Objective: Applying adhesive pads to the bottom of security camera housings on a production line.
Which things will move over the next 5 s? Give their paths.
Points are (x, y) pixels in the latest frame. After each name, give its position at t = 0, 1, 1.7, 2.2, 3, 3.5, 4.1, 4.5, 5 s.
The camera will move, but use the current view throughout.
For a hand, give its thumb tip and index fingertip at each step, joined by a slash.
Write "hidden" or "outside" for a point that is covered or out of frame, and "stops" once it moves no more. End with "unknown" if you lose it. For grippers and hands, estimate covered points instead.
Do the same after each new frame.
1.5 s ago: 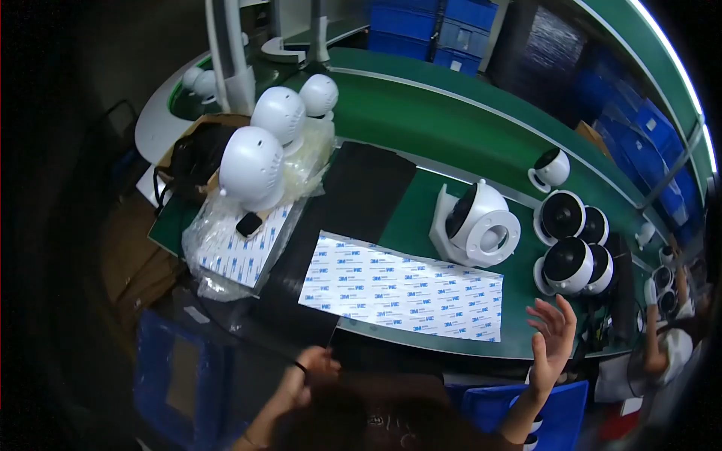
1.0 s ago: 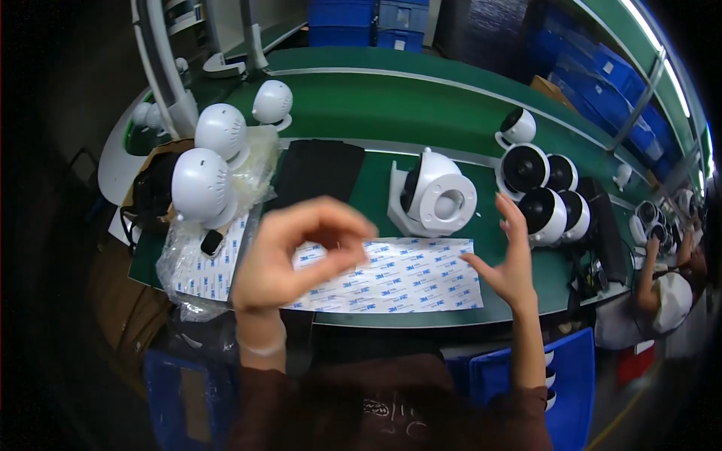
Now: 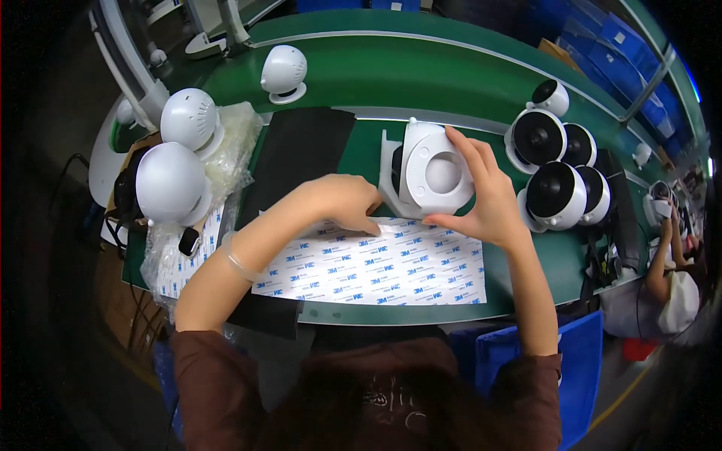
white security camera with black face: (283, 72) (331, 37) (690, 335) (630, 281) (585, 248) stops
3M sheet of black adhesive pads: (372, 263) (377, 267) (377, 267) (377, 267) (377, 267) (371, 264) (374, 279) (389, 292) (398, 299)
left hand: (374, 232)/(359, 216) (322, 68)/(317, 18) (635, 270)/(696, 306) (545, 249)/(620, 239) (422, 181)/(401, 94) (357, 228)/(357, 218) (366, 256)/(369, 248) (397, 254)/(396, 251) (399, 252)/(398, 254)
right hand: (432, 219)/(452, 131) (494, 191)/(504, 148) (679, 346)/(682, 256) (634, 319)/(639, 283) (601, 234)/(602, 230) (522, 253)/(517, 240) (416, 259)/(418, 248) (437, 259)/(436, 245) (439, 258)/(436, 245)

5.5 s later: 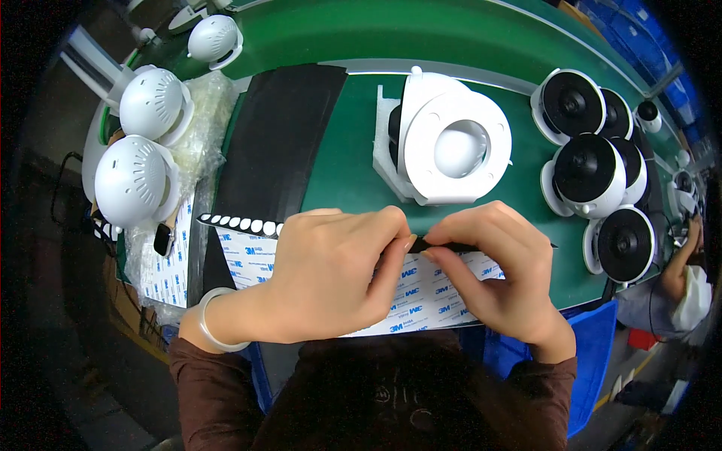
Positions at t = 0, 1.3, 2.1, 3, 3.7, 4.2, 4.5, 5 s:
3M sheet of black adhesive pads: (395, 289) (380, 271) (383, 277) (385, 300) (389, 301) (392, 296) (390, 280) (390, 274)
left hand: (394, 242)/(394, 245) (400, 208)/(397, 192) (416, 208)/(415, 182) (393, 259)/(394, 253) (397, 257)/(404, 256) (400, 250)/(402, 251) (413, 212)/(400, 215) (422, 200)/(413, 181)
right hand: (442, 252)/(443, 238) (477, 206)/(478, 194) (452, 180)/(454, 174) (451, 263)/(445, 243) (444, 259)/(447, 246) (448, 251)/(449, 241) (520, 209)/(522, 201) (493, 184)/(492, 177)

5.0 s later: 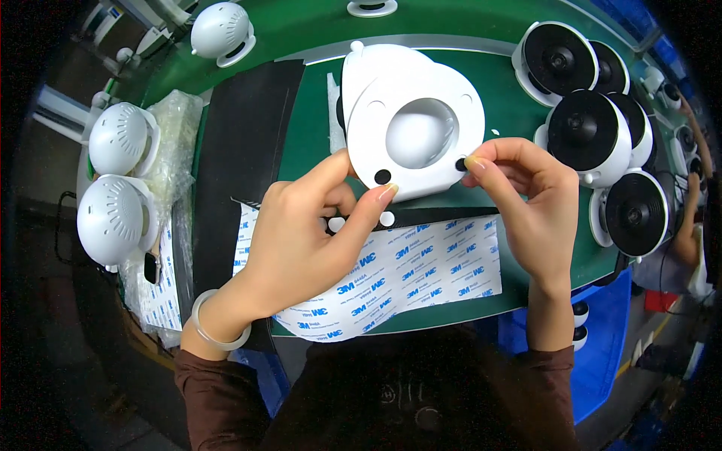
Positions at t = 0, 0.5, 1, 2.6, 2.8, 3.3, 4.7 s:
3M sheet of black adhesive pads: (372, 274) (369, 276) (371, 302) (374, 305) (375, 281) (368, 275) (375, 319)
left hand: (387, 195)/(376, 174) (388, 195)/(377, 178) (378, 269)/(382, 253) (373, 237)/(371, 242) (383, 211)/(371, 223) (379, 194)/(374, 188) (370, 261)/(378, 257)
right hand: (471, 164)/(470, 156) (467, 158)/(476, 158) (448, 259)/(439, 232) (451, 237)/(445, 220) (505, 141)/(503, 131) (480, 100)/(478, 97) (439, 258)/(437, 244)

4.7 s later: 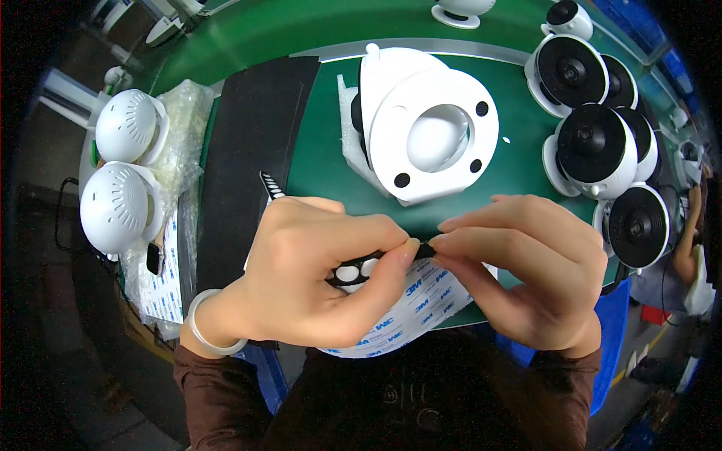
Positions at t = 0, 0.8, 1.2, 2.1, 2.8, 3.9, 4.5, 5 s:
white security camera with black face: (428, 124) (428, 124) (423, 120) (447, 120) outside outside (502, 6) (502, 6)
white security camera with black face: hidden hidden hidden hidden (108, 77) (108, 77) (108, 77) (142, 49)
3M sheet of black adhesive pads: (389, 319) (391, 305) (371, 282) (366, 287) (351, 274) (346, 274) (321, 253) (310, 251)
left hand: (386, 262)/(394, 258) (393, 237)/(389, 242) (379, 175)/(359, 194) (382, 176)/(368, 190) (395, 259)/(390, 240) (392, 246)/(404, 231) (407, 238)/(409, 224) (415, 230)/(422, 219)
right hand: (453, 261)/(454, 247) (454, 234)/(452, 220) (441, 109)/(444, 98) (447, 81)/(449, 66) outside outside (220, 22)/outside (185, 57)/(186, 12)

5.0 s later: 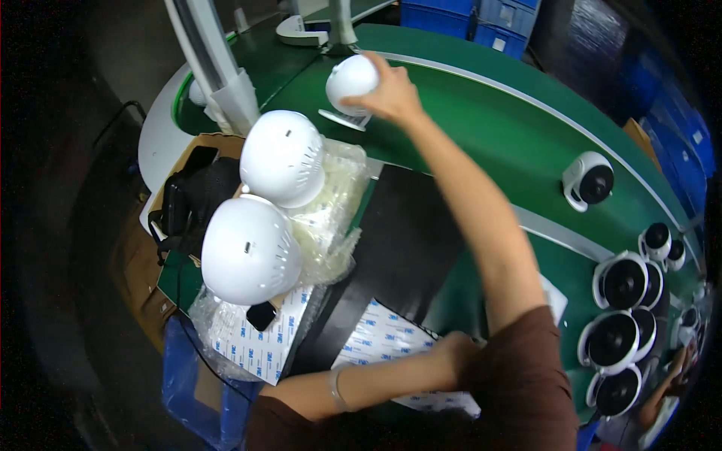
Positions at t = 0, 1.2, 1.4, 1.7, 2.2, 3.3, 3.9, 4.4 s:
white security camera with black face: (353, 88) (548, 319) (553, 324) (545, 313) (545, 313) (545, 313) (547, 310) (551, 311)
3M sheet of black adhesive pads: (395, 350) (455, 385) (466, 395) (475, 409) (472, 412) (478, 421) (461, 398) (463, 402)
left hand: (487, 366)/(490, 356) (489, 363)/(478, 359) (495, 379)/(488, 375) (494, 386)/(499, 380) (490, 392)/(489, 389) (503, 378)/(505, 382) (511, 347)/(509, 333) (519, 348)/(513, 339)
right hand: (352, 105)/(371, 55) (561, 304)/(564, 261) (571, 312)/(581, 276) (525, 391)/(532, 376) (509, 392)/(513, 379) (526, 383)/(532, 380) (545, 341)/(547, 335) (542, 334)/(547, 329)

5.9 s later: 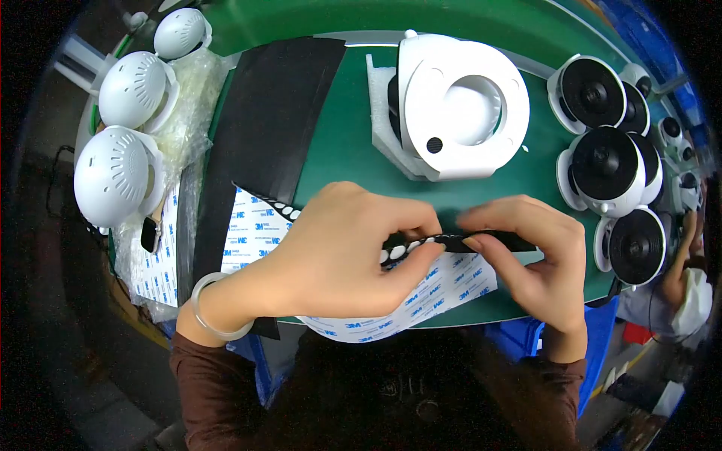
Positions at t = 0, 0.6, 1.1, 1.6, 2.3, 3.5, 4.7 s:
3M sheet of black adhesive pads: (378, 304) (392, 295) (381, 272) (380, 265) (377, 267) (390, 293) (381, 273)
left hand: (429, 258)/(422, 243) (419, 247)/(423, 242) (425, 202)/(418, 202) (433, 178)/(425, 165) (432, 178)/(422, 173) (425, 235)/(429, 229) (411, 205)/(409, 209)
right hand: (482, 244)/(477, 221) (465, 251)/(465, 240) (531, 173)/(532, 163) (512, 144)/(510, 138) (510, 141)/(515, 141) (471, 239)/(474, 225) (495, 207)/(495, 189)

